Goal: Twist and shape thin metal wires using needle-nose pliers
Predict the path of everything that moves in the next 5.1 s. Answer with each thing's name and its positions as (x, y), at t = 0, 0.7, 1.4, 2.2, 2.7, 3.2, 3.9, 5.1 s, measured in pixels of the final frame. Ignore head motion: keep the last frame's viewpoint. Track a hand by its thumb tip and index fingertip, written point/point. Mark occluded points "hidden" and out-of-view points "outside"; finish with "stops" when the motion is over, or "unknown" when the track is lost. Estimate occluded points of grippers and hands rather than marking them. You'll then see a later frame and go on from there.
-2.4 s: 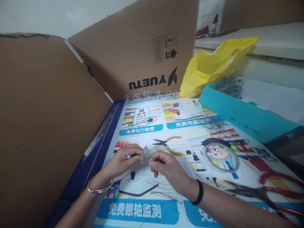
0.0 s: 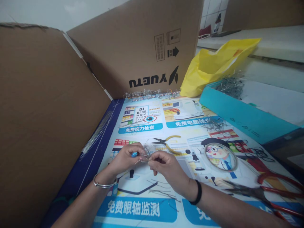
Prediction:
thin silver wire bundle: (145, 156) (144, 156) (145, 156) (143, 161) (141, 166) (141, 165) (141, 168) (143, 167)
left hand: (148, 158)/(146, 159) (149, 160)/(144, 161) (147, 161)/(145, 160) (144, 169)/(145, 170) (143, 175)/(144, 174) (142, 172)/(144, 173) (140, 164)/(143, 166) (138, 169)/(141, 169)
right hand: (149, 162)/(151, 163) (147, 163)/(150, 164) (147, 165)/(150, 165) (145, 172)/(148, 173) (144, 178)/(145, 179) (145, 175)/(146, 175) (146, 173)/(148, 172) (151, 169)/(153, 171)

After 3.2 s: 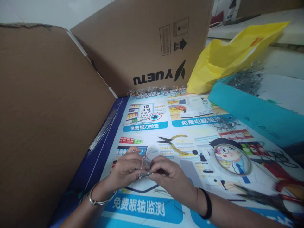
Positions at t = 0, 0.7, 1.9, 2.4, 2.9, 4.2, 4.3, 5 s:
thin silver wire bundle: (145, 166) (145, 168) (148, 169) (148, 169) (150, 170) (149, 164) stops
left hand: (147, 173)/(149, 174) (145, 165)/(148, 167) (143, 170)/(146, 171) (144, 167)/(147, 171) (143, 171)/(142, 175) (138, 158)/(140, 156) (137, 158)/(142, 157) (137, 159)/(139, 159)
right hand: (150, 176)/(151, 177) (151, 175)/(153, 173) (156, 171)/(158, 172) (155, 169)/(156, 171) (157, 167)/(156, 171) (156, 165)/(157, 170) (156, 165)/(157, 170) (156, 162)/(156, 167)

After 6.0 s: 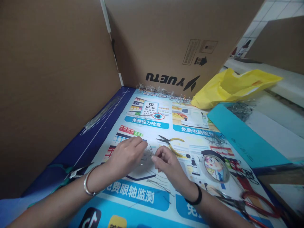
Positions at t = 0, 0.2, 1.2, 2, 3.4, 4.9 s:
thin silver wire bundle: (147, 157) (148, 157) (149, 158) (150, 158) (151, 156) (154, 157)
left hand: (141, 147)/(145, 148) (141, 147)/(146, 147) (147, 150)/(150, 151) (146, 149)/(150, 150) (147, 151)/(145, 154) (151, 165)/(157, 151)
right hand: (153, 157)/(158, 159) (154, 156)/(157, 157) (155, 154)/(157, 154) (157, 154)/(159, 153) (156, 153)/(158, 154) (159, 150)/(162, 152)

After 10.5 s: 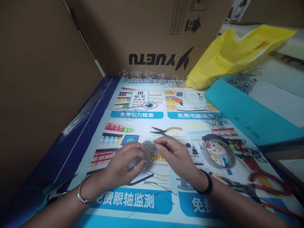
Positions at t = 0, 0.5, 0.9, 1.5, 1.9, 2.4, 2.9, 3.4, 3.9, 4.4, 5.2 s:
left hand: (141, 160)/(145, 159) (140, 160)/(144, 157) (140, 158)/(143, 155) (137, 157)/(139, 155) (138, 157)/(140, 155) (140, 160)/(142, 157) stops
right hand: (158, 146)/(155, 144) (162, 147)/(156, 144) (163, 148)/(160, 140) (155, 159)/(154, 159) (152, 159)/(152, 156) (153, 157)/(152, 158) (152, 157)/(153, 159) (152, 156)/(154, 159) (154, 154)/(157, 156) (156, 156)/(158, 153) (154, 157)/(155, 155)

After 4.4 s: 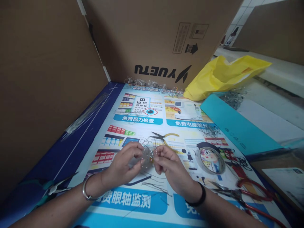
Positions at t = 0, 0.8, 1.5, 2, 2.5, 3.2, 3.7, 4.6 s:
left hand: (141, 159)/(143, 157) (141, 159)/(143, 157) (142, 162)/(144, 163) (142, 162)/(146, 163) (142, 162)/(145, 161) (142, 166)/(147, 160) (140, 159)/(144, 152) (140, 157)/(144, 144)
right hand: (155, 157)/(157, 155) (154, 158)/(155, 157) (156, 157)/(153, 154) (157, 157)/(157, 155) (156, 156)/(149, 155) (156, 161)/(151, 162) (156, 151)/(157, 151) (157, 149)/(157, 149)

